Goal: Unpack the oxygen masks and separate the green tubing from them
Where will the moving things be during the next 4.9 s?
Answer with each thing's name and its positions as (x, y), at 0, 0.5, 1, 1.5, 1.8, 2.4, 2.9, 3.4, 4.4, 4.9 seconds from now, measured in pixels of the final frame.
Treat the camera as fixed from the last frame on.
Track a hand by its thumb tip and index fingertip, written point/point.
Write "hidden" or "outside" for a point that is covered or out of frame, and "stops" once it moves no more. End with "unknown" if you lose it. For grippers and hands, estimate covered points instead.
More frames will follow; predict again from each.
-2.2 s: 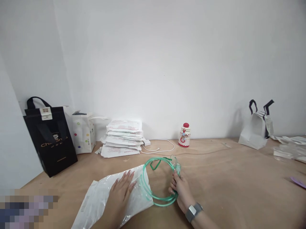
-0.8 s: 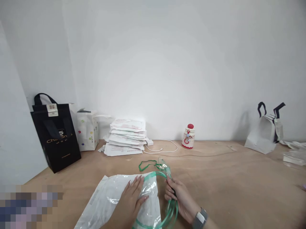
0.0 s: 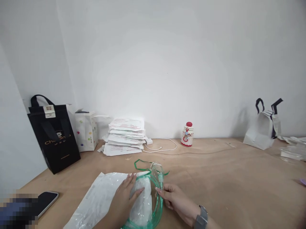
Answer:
clear-front white pouch: (111, 201) (117, 204) (118, 203) (118, 202) (115, 205) (117, 200) (117, 204) (118, 202) (114, 199) (113, 201)
oxygen mask with green tubing: (147, 196) (149, 195) (149, 194) (142, 196) (143, 198) (140, 193) (138, 197) (138, 194) (131, 195) (132, 197)
left hand: (139, 188)/(137, 176) (151, 222)/(144, 182) (153, 213)/(145, 180) (146, 202)/(147, 185) (136, 194)/(141, 184) (129, 181)/(133, 168) (147, 206)/(150, 182) (142, 195)/(149, 180) (141, 191)/(144, 177) (141, 193)/(146, 178)
right hand: (156, 187)/(161, 197) (160, 180)/(163, 186) (157, 182)/(159, 189) (155, 189)/(159, 193) (154, 190)/(156, 195) (150, 194)/(156, 201) (152, 196)/(153, 198) (152, 191)/(151, 192) (163, 174)/(166, 171) (162, 175)/(169, 187)

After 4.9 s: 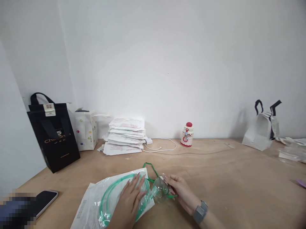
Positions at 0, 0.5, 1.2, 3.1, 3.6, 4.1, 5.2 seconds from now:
clear-front white pouch: (113, 200) (119, 201) (118, 199) (119, 200) (126, 198) (123, 202) (146, 172)
oxygen mask with green tubing: (132, 196) (127, 200) hidden (122, 200) (126, 197) (124, 201) (143, 173)
left hand: (141, 192)/(146, 177) (147, 199)/(153, 182) (141, 195)/(148, 178) (151, 210)/(159, 191) (156, 217)/(163, 196) (153, 205)/(160, 187) (126, 171)/(119, 160)
right hand: (162, 175)/(169, 186) (152, 185)/(155, 195) unknown

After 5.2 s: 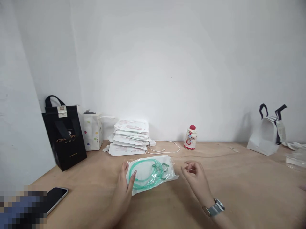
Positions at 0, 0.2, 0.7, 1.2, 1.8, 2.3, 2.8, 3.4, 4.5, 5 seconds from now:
clear-front white pouch: (151, 173) (149, 174) (149, 175) (152, 184) (159, 191) (143, 178) (118, 151) (145, 167) (163, 155) (168, 146)
oxygen mask with green tubing: (149, 174) (147, 174) (145, 175) (149, 179) (157, 188) (163, 179) (163, 183) (158, 197) (157, 191) (155, 185)
left hand: (132, 171)/(125, 161) (129, 169)/(121, 162) (129, 169)/(123, 164) (127, 171)/(126, 168) (140, 179)/(143, 182) (127, 167)/(128, 169) (104, 157)/(108, 154) (126, 163)/(129, 164) (156, 218)/(165, 202) (150, 207)/(151, 183)
right hand: (182, 168)/(186, 169) (177, 176)/(173, 177) (173, 173)/(166, 164) unknown

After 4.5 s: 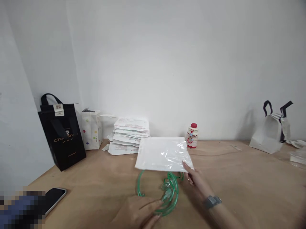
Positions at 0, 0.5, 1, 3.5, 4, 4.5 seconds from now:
clear-front white pouch: (164, 154) (168, 144) hidden (167, 144) stops
oxygen mask with green tubing: (158, 192) (155, 185) (151, 180) (118, 162) stops
white pouch with red print: (131, 123) (131, 123) (131, 123) (161, 191) (131, 163) (139, 162)
oxygen mask with green tubing: hidden hidden hidden hidden (176, 170) (168, 181)
left hand: (157, 220)/(166, 203) (151, 208)/(152, 183) (147, 195)/(147, 179) (138, 177)/(140, 175) (111, 157)/(116, 155) (119, 161)/(120, 157)
right hand: (182, 163)/(186, 176) (181, 145)/(179, 147) unknown

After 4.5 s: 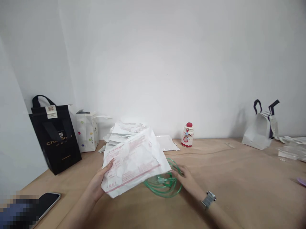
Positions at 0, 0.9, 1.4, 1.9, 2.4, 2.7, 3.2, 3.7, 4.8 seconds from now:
white pouch with red print: (135, 163) (152, 167) (168, 142) (159, 142) (165, 142) stops
oxygen mask with green tubing: (164, 180) (157, 174) stops
white pouch with red print: (129, 128) (129, 128) (129, 128) (129, 128) (129, 128) (128, 128) (126, 127) (139, 175) (156, 190)
left hand: (115, 162)/(116, 158) (132, 173)/(133, 172) (138, 177)/(138, 181) (136, 175)/(138, 181) (137, 175)/(139, 181) (137, 176)/(139, 182) (132, 170)/(137, 178) (120, 163)/(133, 164) (135, 182)/(137, 179)
right hand: (173, 168)/(171, 165) (172, 167)/(173, 174) (181, 142)/(180, 143) (166, 138)/(167, 137) (143, 134)/(142, 135) (141, 132)/(140, 133) (147, 126)/(148, 125) (171, 167)/(171, 168) unknown

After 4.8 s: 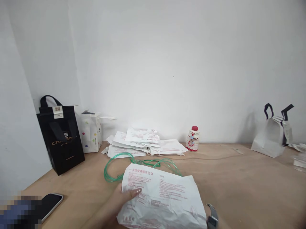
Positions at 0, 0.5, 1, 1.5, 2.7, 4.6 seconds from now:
white pouch with red print: (163, 198) (136, 172) (136, 165) (157, 175) (176, 143) hidden
oxygen mask with green tubing: hidden (178, 175) (169, 179) stops
left hand: (140, 188)/(141, 184) (119, 169)/(120, 162) (114, 161)/(120, 159) (135, 178)/(137, 176) (138, 183)/(144, 186) (138, 182)/(144, 185)

